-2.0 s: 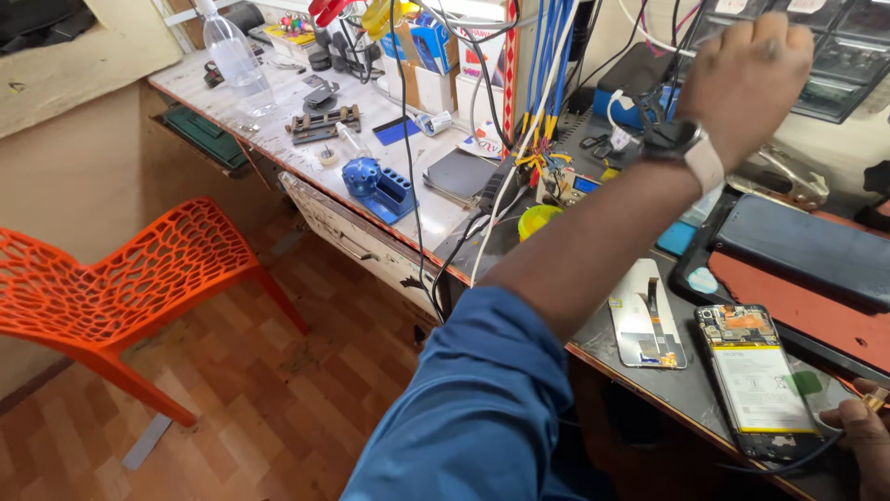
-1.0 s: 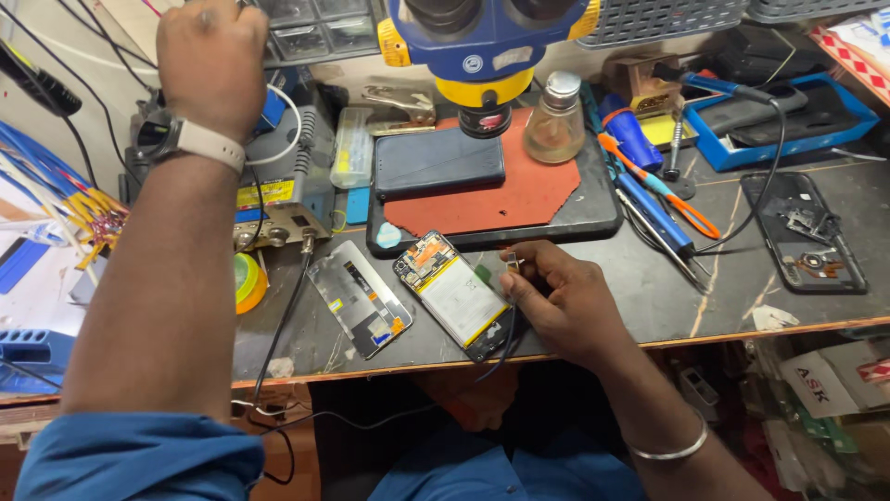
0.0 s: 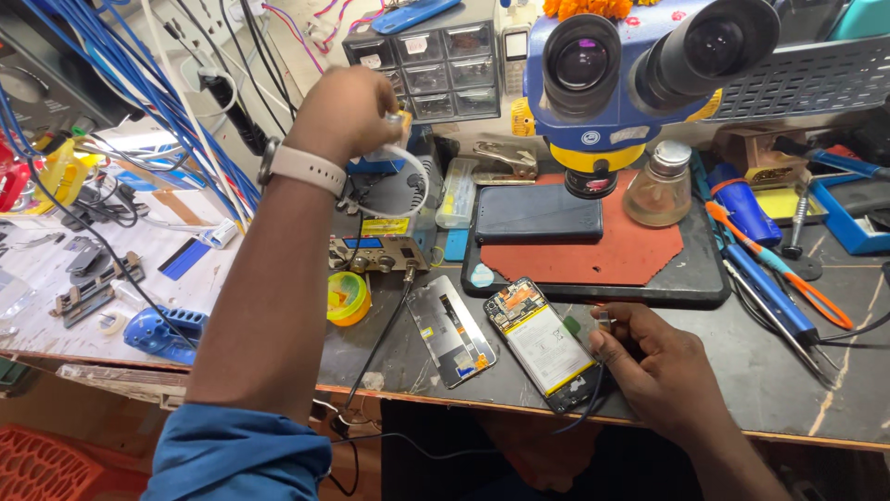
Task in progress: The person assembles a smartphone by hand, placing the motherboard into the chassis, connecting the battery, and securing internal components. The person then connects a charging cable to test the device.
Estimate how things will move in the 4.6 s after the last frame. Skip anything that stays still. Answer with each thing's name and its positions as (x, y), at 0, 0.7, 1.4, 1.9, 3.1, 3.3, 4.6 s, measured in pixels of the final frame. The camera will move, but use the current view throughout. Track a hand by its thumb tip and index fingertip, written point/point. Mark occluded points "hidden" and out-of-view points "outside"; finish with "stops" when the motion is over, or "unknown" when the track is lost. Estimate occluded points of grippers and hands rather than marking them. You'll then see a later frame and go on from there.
small clear plastic drawer: (434, 106) (434, 106) (430, 121) stops
left hand: (395, 131)/(389, 114) (402, 89)/(395, 87) (416, 120)/(412, 116) (427, 127)/(430, 119) (428, 120)/(410, 116) (421, 117)/(415, 126) (428, 135)/(428, 124)

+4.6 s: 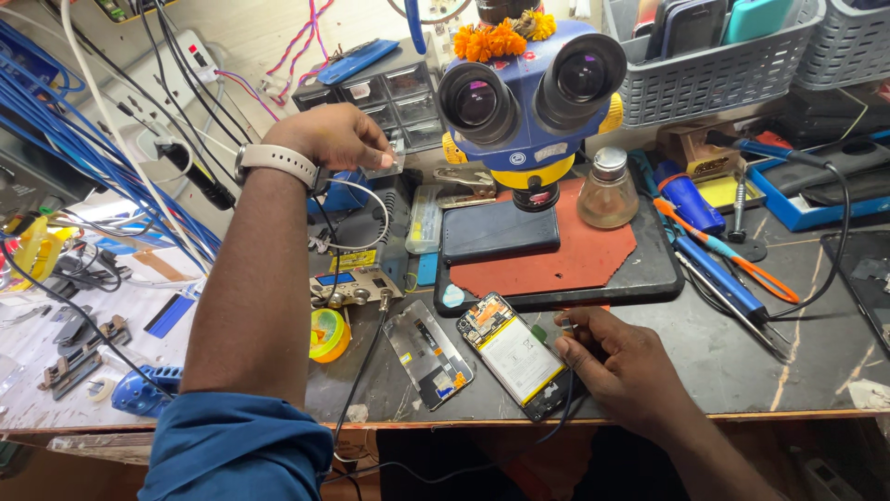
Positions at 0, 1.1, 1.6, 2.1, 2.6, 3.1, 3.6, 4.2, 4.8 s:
opened smartphone chassis with battery: (517, 356) (517, 356) (517, 356) (517, 356) (517, 356) (517, 356) (530, 330) (469, 297) (467, 300)
black charging cable with gold plug: (570, 330) (587, 321) (590, 322) (588, 325) (599, 312) (605, 308) (590, 301) (579, 331) (565, 339)
small black connector adapter: (394, 161) (559, 292) (574, 312) (578, 317) (589, 296) (597, 291) (581, 302) (561, 316) (545, 327)
left hand: (391, 168)/(390, 157) (543, 278)/(552, 275) (563, 303)/(570, 298) (566, 315)/(568, 308) (538, 353)/(535, 277) (527, 386)/(473, 288) (572, 342)/(498, 297) (505, 306)/(506, 295) (505, 308)/(501, 293)
right hand: (562, 344)/(563, 328) (586, 338)/(583, 313) (589, 337)/(585, 312) (586, 340)/(582, 314) (599, 327)/(597, 311) (605, 327)/(610, 301) (588, 309)/(594, 282) (583, 345)/(591, 341) (572, 355)/(581, 351)

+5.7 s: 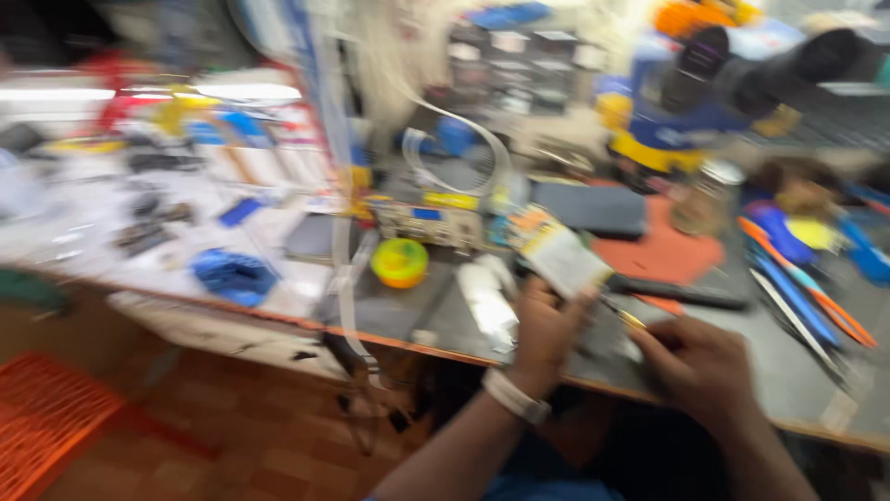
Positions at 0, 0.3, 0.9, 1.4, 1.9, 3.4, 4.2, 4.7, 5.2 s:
opened smartphone chassis with battery: (560, 255) (568, 254) (588, 259) (613, 268) (614, 270) (631, 329) (607, 323) (617, 335) (617, 335)
black charging cable with gold plug: (633, 321) (639, 309) (639, 338) (642, 362) (642, 367) (739, 366) hidden hidden (709, 366)
small black connector adapter: (613, 308) (623, 298) (626, 323) (636, 341) (633, 346) hidden hidden hidden (687, 357)
phone display panel with silver back: (489, 303) (489, 303) (489, 303) (489, 303) (489, 303) (489, 303) (512, 309) (513, 317) (569, 345)
left hand: (594, 289)/(586, 284) (599, 279)/(596, 272) (614, 292)/(609, 270) (626, 311)/(625, 281) (626, 312)/(629, 278) (557, 385)/(527, 315) (509, 288)/(494, 251) (519, 282)/(522, 268) (568, 263)/(569, 249)
right hand: (635, 335)/(644, 332) (644, 321)/(652, 314) (675, 292)/(670, 287) (662, 306)/(654, 292) (661, 310)/(654, 297) (687, 308)/(668, 308) (636, 372)/(645, 306) (598, 381)/(623, 307) (535, 374)/(614, 286)

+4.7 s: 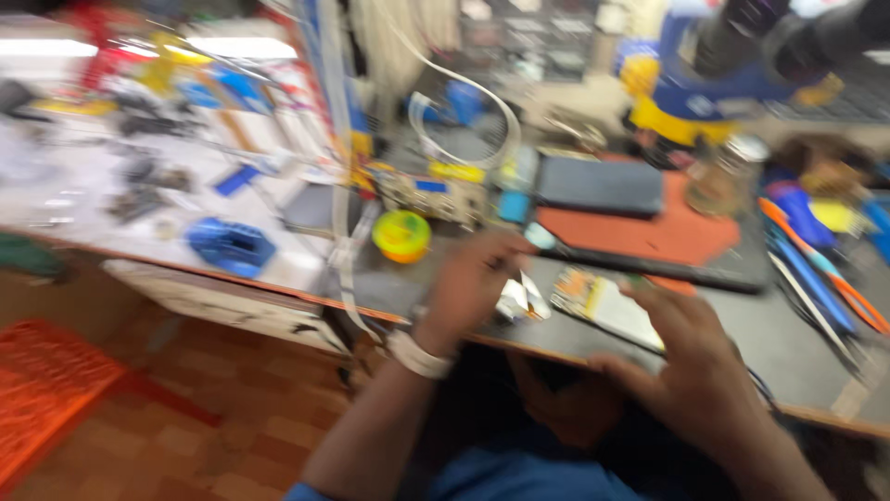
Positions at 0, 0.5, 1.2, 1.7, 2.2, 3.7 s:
phone display panel with silver back: (517, 295) (576, 324) (711, 325) (774, 356) hidden hidden
left hand: (525, 259)/(527, 245) (578, 241)/(580, 226) (653, 288)/(642, 281) (619, 280)/(617, 275) (594, 269)/(577, 261) (593, 286)/(577, 271)
right hand: (602, 361)/(630, 288) (538, 353)/(623, 266) (700, 358)/(681, 275) (625, 300)/(630, 282) (623, 303)/(614, 292) (622, 311)/(607, 296)

